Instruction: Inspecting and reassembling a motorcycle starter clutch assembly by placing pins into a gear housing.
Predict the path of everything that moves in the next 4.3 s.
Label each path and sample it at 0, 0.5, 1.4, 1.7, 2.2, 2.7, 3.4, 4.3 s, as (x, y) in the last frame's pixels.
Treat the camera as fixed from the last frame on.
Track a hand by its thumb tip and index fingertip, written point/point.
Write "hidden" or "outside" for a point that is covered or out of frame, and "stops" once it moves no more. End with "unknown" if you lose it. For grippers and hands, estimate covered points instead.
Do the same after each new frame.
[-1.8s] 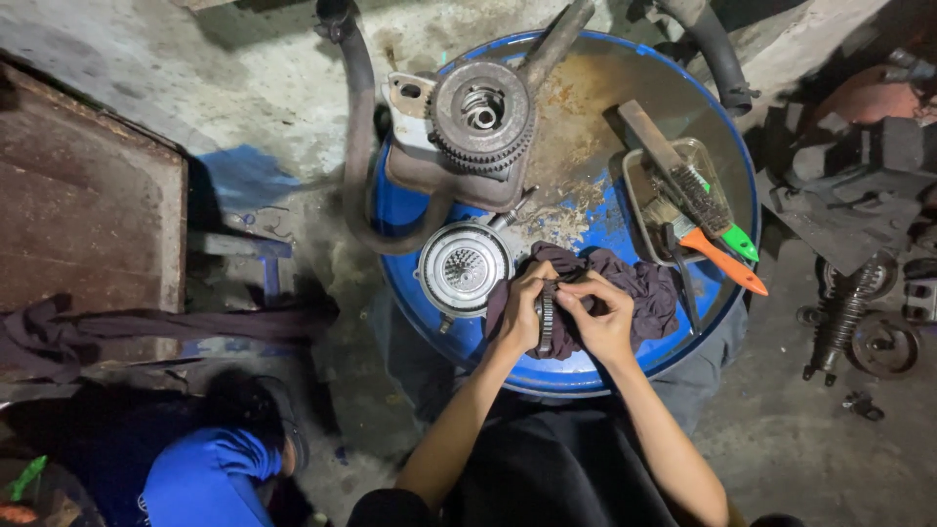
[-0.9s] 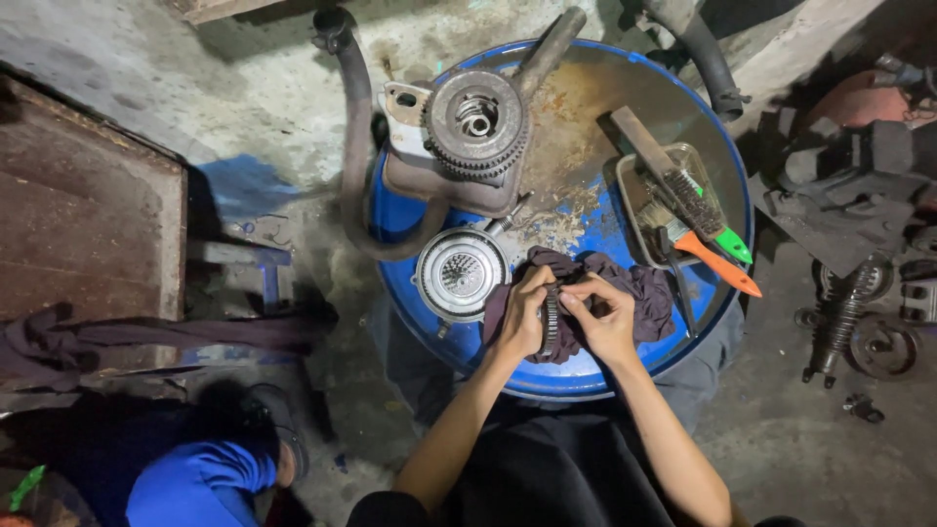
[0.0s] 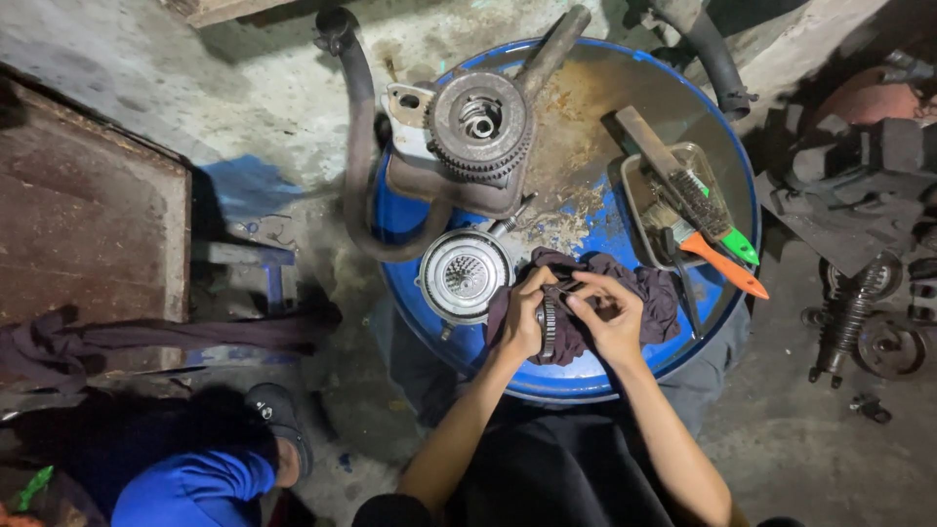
left hand: (538, 293)/(556, 296) (542, 295)/(557, 299) (541, 291)/(556, 295) (543, 288)/(556, 298) (548, 288)/(555, 301) (548, 289)/(556, 300) (552, 312)/(548, 297) (561, 327)/(547, 295)
right hand: (566, 299)/(572, 275) (567, 288)/(557, 290) (574, 288)/(565, 300) (568, 293)/(562, 302) (568, 296)/(565, 312) (572, 295)/(564, 314) (573, 295)/(565, 308) (562, 295)/(553, 302)

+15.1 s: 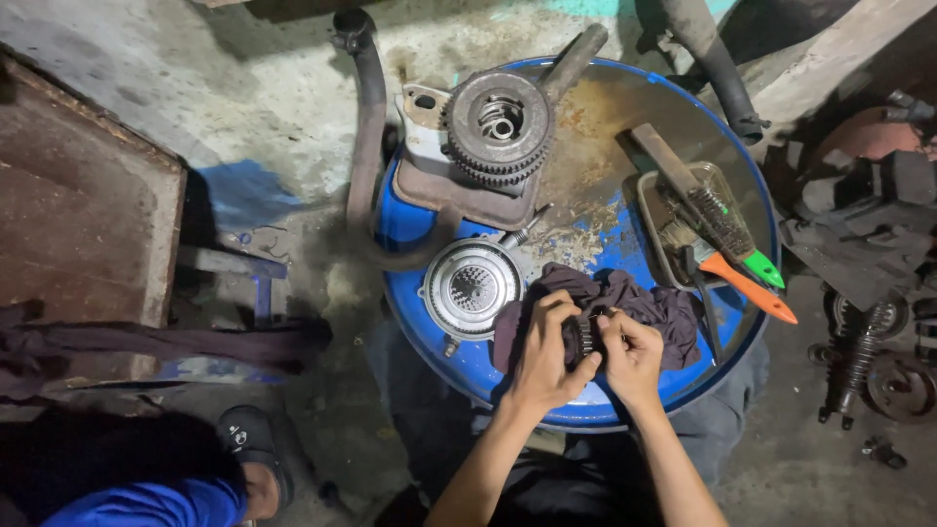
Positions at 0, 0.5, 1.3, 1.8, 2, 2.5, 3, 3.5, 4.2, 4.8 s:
left hand: (599, 356)/(577, 313) (594, 359)/(573, 314) (598, 375)/(578, 316) (596, 377)/(588, 318) (597, 373)/(585, 313) (607, 365)/(564, 288) (587, 340)/(571, 271) (591, 340)/(584, 282) (588, 344)/(583, 281) (586, 347)/(583, 283)
right hand: (604, 317)/(613, 354) (590, 320)/(600, 354) (594, 321)/(612, 357) (584, 327)/(617, 362) (580, 323)/(619, 350) (599, 240)/(607, 270) (592, 255)/(584, 238) (595, 297)/(600, 294) (591, 298)/(599, 303) (587, 303)/(588, 303)

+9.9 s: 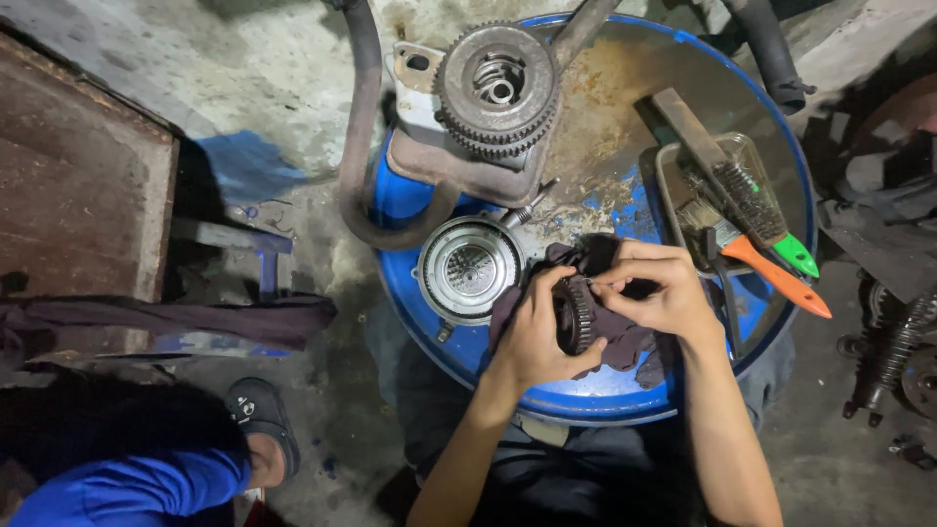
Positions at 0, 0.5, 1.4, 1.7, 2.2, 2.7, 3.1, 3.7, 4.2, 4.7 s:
left hand: (599, 345)/(571, 268) (600, 344)/(572, 264) (599, 344)/(571, 265) (606, 345)/(578, 281) (612, 344)/(583, 281) (612, 347)/(582, 278) (609, 352)/(588, 278) (607, 349)/(577, 274) stops

